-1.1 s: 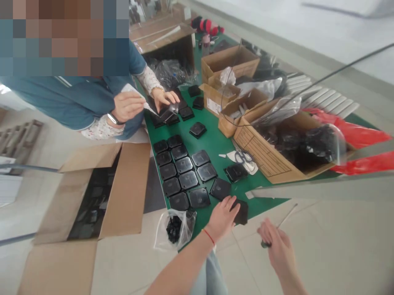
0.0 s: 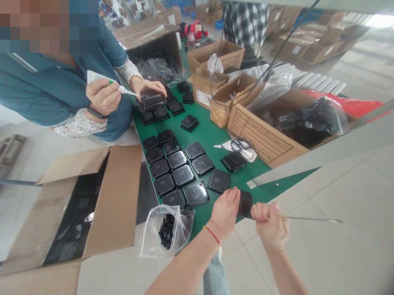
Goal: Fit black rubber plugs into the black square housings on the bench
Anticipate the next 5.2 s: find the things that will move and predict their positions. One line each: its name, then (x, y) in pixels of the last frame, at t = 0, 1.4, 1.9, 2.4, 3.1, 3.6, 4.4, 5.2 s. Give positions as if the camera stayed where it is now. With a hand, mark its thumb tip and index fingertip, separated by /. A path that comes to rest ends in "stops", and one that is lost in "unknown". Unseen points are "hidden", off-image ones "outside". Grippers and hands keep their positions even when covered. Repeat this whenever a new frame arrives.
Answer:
long screwdriver with dark handle: (292, 217) (273, 187) (230, 225) (210, 227) (204, 216) stops
left hand: (235, 211)/(240, 192) (248, 233)/(252, 214) (168, 263)/(175, 271) (173, 233)/(179, 234) (176, 176)/(177, 180) (196, 181)/(196, 174) (216, 191)/(226, 173) (216, 191)/(226, 173)
right hand: (277, 203)/(270, 225) (273, 177)/(277, 180) (209, 227)/(212, 238) (203, 232)/(202, 234) (210, 222)/(210, 220) (227, 212)/(227, 212) (225, 188)/(222, 189) (223, 190)/(220, 194)

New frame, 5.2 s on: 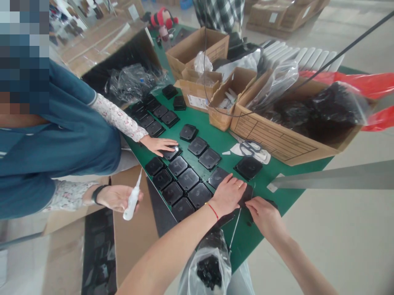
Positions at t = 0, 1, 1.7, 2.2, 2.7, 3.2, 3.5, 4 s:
long screwdriver with dark handle: (234, 232) (234, 232) (234, 232) (235, 229) (307, 238) (272, 212) (276, 208) (275, 205)
right hand: (248, 203)/(244, 207) (252, 204)/(251, 207) (249, 202)/(254, 205) (234, 234)/(237, 244) (290, 220)/(288, 245) (266, 198)/(264, 217) (272, 197)/(267, 216) (273, 195)/(267, 215)

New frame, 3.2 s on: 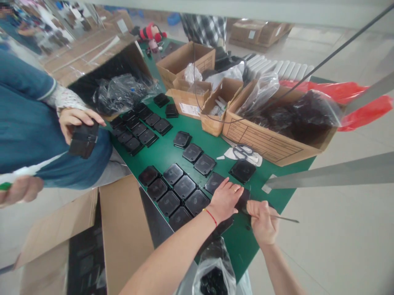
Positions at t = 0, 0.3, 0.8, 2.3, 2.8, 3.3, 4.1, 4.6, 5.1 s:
long screwdriver with dark handle: (271, 216) (274, 211) (273, 208) (229, 239) stops
black square housing: (205, 164) (205, 164) (205, 164) (205, 164) (205, 164) (207, 165) (217, 187) stops
right hand: (264, 202)/(264, 221) (269, 200)/(267, 220) (270, 199)/(267, 220) (250, 237)/(247, 232) (244, 233)/(245, 231) (231, 187)/(235, 189) (226, 192)/(225, 193) (221, 195)/(219, 198) (232, 192)/(235, 193)

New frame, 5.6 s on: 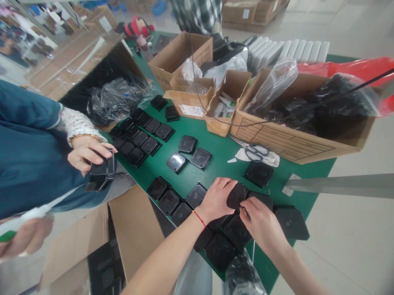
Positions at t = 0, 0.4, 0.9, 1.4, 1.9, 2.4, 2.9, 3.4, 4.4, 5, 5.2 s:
long screwdriver with dark handle: (253, 252) (253, 252) (253, 252) (253, 252) (253, 252) (253, 252) hidden hidden outside outside outside
black square housing: (236, 197) (236, 197) (235, 197) (235, 198) (237, 197) (258, 224) (285, 255) (279, 248) stops
left hand: (233, 207)/(240, 184) (235, 207)/(238, 186) (234, 208)/(237, 186) (235, 205)/(239, 188) (236, 208)/(240, 183) (256, 241)/(261, 204) (274, 264)/(292, 240) (253, 242)/(255, 229) (264, 256)/(279, 231) stops
right hand: (243, 207)/(240, 210) (243, 207)/(243, 212) (243, 206)/(243, 210) (244, 202)/(241, 210) (263, 219)/(260, 216) (291, 234)/(287, 216) (301, 263)/(287, 256) (289, 275)/(286, 278) outside outside outside

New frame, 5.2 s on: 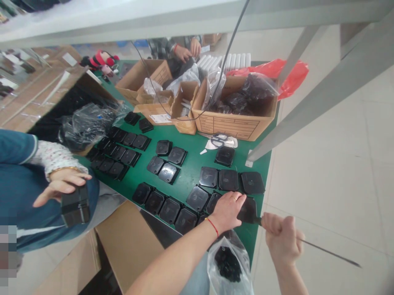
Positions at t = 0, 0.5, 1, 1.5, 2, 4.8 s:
long screwdriver with dark handle: (305, 241) (299, 235) (287, 227) (273, 228) hidden hidden
right hand: (285, 213)/(278, 235) (281, 212)/(276, 233) (273, 208)/(268, 228) (264, 210)/(261, 228) unknown

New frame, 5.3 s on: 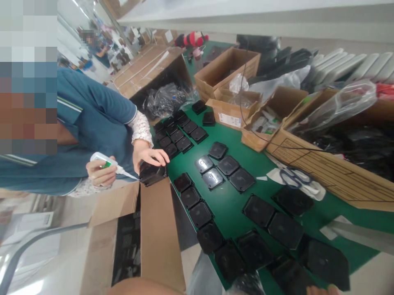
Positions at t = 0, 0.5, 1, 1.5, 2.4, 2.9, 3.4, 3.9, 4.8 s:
long screwdriver with dark handle: hidden hidden (272, 198) (282, 190) (276, 188) (258, 185) (271, 186) (242, 186) (253, 174)
small black rubber plug: hidden hidden hidden (249, 198) (249, 196) (255, 192) (256, 187) hidden hidden

